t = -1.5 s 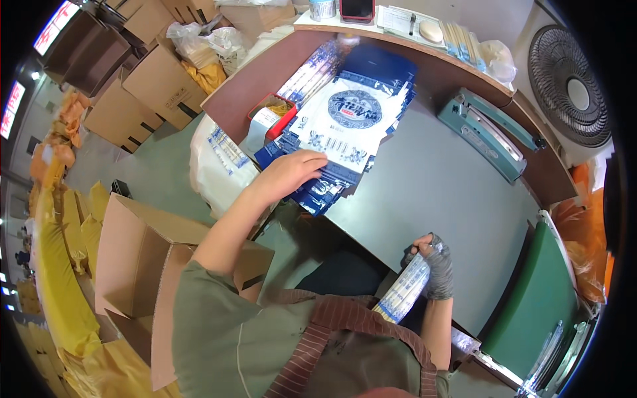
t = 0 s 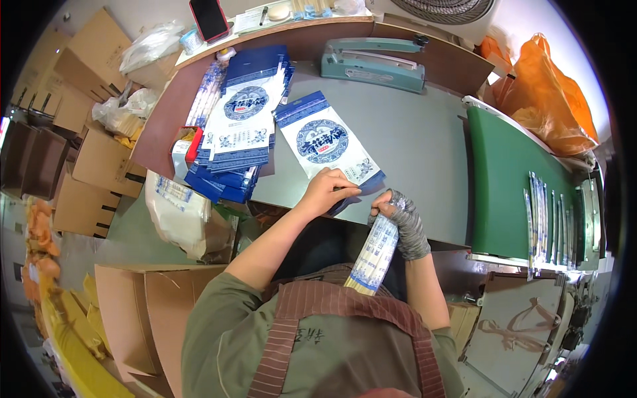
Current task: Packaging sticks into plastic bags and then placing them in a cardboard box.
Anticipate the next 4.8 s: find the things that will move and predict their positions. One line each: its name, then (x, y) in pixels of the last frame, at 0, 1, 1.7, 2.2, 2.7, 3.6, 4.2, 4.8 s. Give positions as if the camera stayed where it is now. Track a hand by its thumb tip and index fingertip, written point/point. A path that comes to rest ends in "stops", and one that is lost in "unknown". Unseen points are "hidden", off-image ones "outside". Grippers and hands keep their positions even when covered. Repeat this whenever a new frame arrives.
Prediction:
blue and white plastic bag: (328, 149) (313, 146) (325, 143) (364, 191) (357, 108) (331, 125) stops
bundle of wrapped chopsticks: (374, 254) (344, 236) (338, 217) (351, 235) hidden hidden hidden hidden
bundle of wrapped chopsticks: (539, 221) (539, 221) (539, 221) (539, 221) (539, 221) (539, 221) (452, 163) (449, 179)
left hand: (353, 192)/(353, 189) (330, 185)/(331, 185) (321, 199)/(317, 171) (324, 245)/(326, 228) (316, 48)/(321, 48) (391, 210)/(402, 177) (400, 165)/(399, 134) (397, 157)/(389, 133)
right hand: (384, 207)/(379, 205) (337, 189)/(332, 192) (344, 225)/(352, 206) (363, 259)/(372, 252) (400, 63)/(411, 84) (447, 279)/(462, 271) (391, 219)/(395, 196) (461, 200)/(485, 189)

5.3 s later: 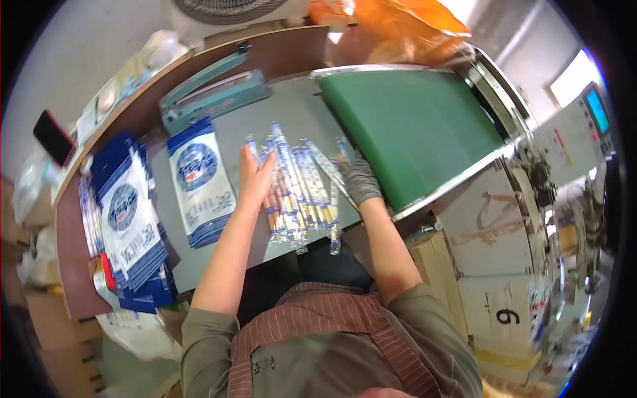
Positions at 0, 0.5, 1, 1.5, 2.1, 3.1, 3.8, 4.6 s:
blue and white plastic bag: hidden hidden hidden hidden (126, 225) (131, 214) (125, 220) (256, 185)
bundle of wrapped chopsticks: (297, 189) (289, 187) (251, 97) (261, 231) (250, 289) (257, 292) (287, 285) (314, 273)
left hand: (271, 152)/(242, 145) (281, 161)/(246, 157) (294, 152)/(225, 112) (320, 234)/(317, 211) (146, 276)/(141, 269) (142, 243)/(149, 252) (143, 258)/(144, 257) (273, 218)/(272, 220)
right hand: (332, 155)/(351, 142) (326, 153)/(339, 150) (252, 141)/(257, 111) (275, 193)/(283, 130) (251, 222)/(254, 224) (253, 227)/(257, 228) (271, 230)/(270, 233) (271, 223)/(263, 228)

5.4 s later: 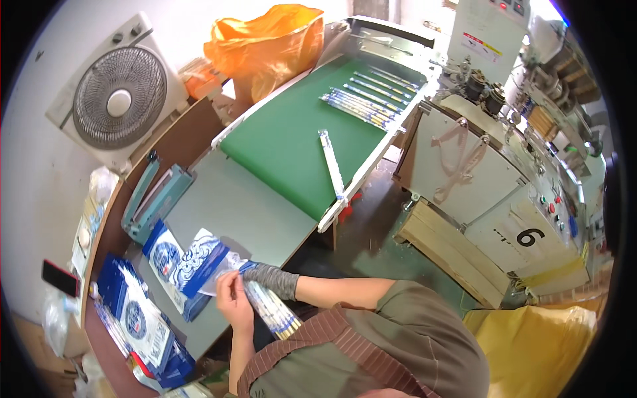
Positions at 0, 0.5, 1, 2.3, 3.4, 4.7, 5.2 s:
blue and white plastic bag: (207, 264) (227, 267) (190, 260) (114, 200) (180, 265) stops
bundle of wrapped chopsticks: (267, 303) (278, 317) (232, 282) hidden hidden hidden hidden
bundle of wrapped chopsticks: (360, 106) (360, 106) (360, 106) (360, 106) (260, 224) (228, 243) (238, 239)
left hand: (238, 279)/(236, 273) (261, 316)/(260, 306) (226, 290)/(224, 284) (102, 206)/(91, 196) (239, 238)/(220, 222) (198, 254)/(193, 246) (219, 239)/(197, 232)
right hand: (239, 272)/(236, 274) (264, 298)/(262, 308) (241, 286)/(242, 267) (343, 260)/(334, 260) (332, 225)/(332, 224) (286, 209)/(274, 182) (244, 231)/(241, 199)

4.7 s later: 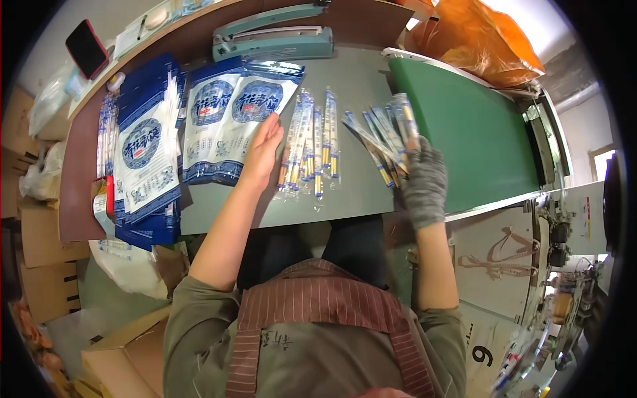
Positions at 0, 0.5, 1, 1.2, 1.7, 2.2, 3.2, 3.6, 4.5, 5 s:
bundle of wrapped chopsticks: (314, 144) (324, 148) (326, 151) (333, 153) (333, 153) (333, 153) (333, 153) (333, 153) (379, 74) (340, 208)
single wrapped chopstick pair: hidden hidden (299, 137) (303, 118) (339, 129) (458, 74) (101, 139) (97, 140) hidden hidden
left hand: (278, 130)/(274, 115) (308, 133)/(290, 107) (302, 123)/(293, 118) (306, 117)/(301, 117) (337, 139)/(336, 138) (467, 94)/(472, 89) (102, 147)/(103, 146) (98, 128)/(99, 129) (355, 132)/(326, 72) (362, 223)/(364, 210)
right hand: (398, 170)/(412, 140) (336, 147)/(361, 119) (351, 129)/(370, 102) (350, 119)/(356, 104) (369, 104)/(364, 112) (546, 300)/(549, 300) (384, 192)/(387, 173) (398, 163)/(410, 141) (343, 105)/(347, 82) (339, 154)/(359, 95)

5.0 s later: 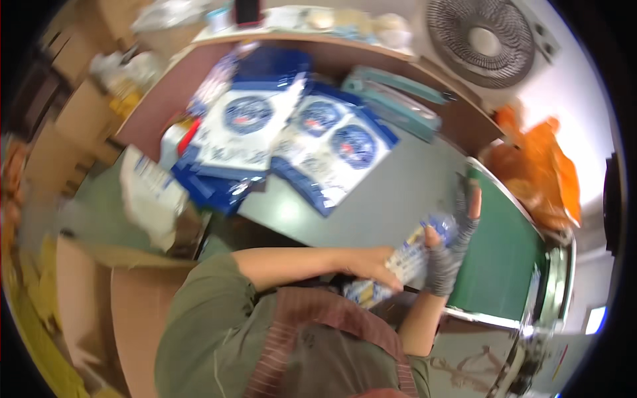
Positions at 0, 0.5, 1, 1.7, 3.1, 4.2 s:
blue and white plastic bag: (244, 124) (241, 125) (248, 124) (249, 125) (405, 207) (381, 188)
bundle of wrapped chopsticks: (400, 264) (342, 275) (350, 279) (353, 287) (369, 291) (353, 284)
left hand: (402, 283)/(406, 275) (228, 173)/(231, 168) (233, 145)/(233, 146) (237, 168)/(236, 161) (368, 244)/(377, 231) (366, 240)/(378, 235)
right hand: (423, 226)/(451, 191) (355, 228)/(351, 227) (366, 233)/(362, 231) (371, 244)/(367, 240) (383, 250)/(377, 245) (360, 244)/(360, 239)

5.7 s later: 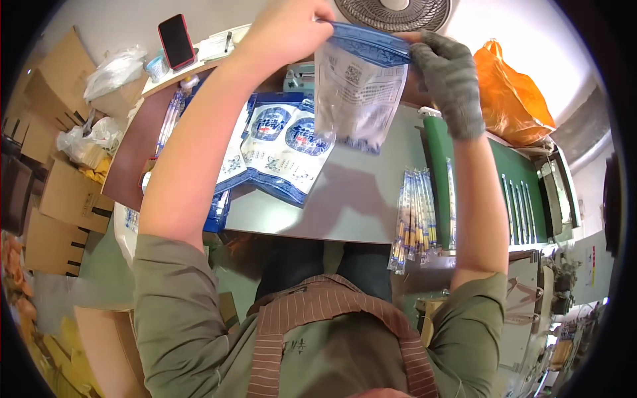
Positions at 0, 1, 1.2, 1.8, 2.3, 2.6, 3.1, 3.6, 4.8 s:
blue and white plastic bag: (297, 156) (317, 181) (322, 259) (104, 337) (201, 379) (204, 356) hidden hidden hidden
blue and white plastic bag: (358, 88) (333, 218) (341, 254) (101, 333) (198, 370) (204, 348) hidden hidden hidden
bundle of wrapped chopsticks: (415, 217) (415, 217) (415, 217) (415, 217) (415, 217) (415, 217) (415, 217) (414, 198) (353, 152)
left hand: (320, 33)/(330, 30) (318, 218)/(314, 212) (342, 335)/(319, 322) (83, 343)/(87, 331) (196, 370)/(195, 376) (200, 372)/(196, 374) (162, 288)/(152, 253) (413, 202)/(409, 170) (374, 153)/(346, 129)
right hand: (406, 52)/(399, 45) (370, 185)/(325, 191) (285, 232)/(253, 246) (78, 312)/(73, 293) (200, 243)/(197, 227) (234, 281)/(230, 262) (438, 273)/(452, 267) (382, 231)/(395, 209) (355, 148)/(354, 140)

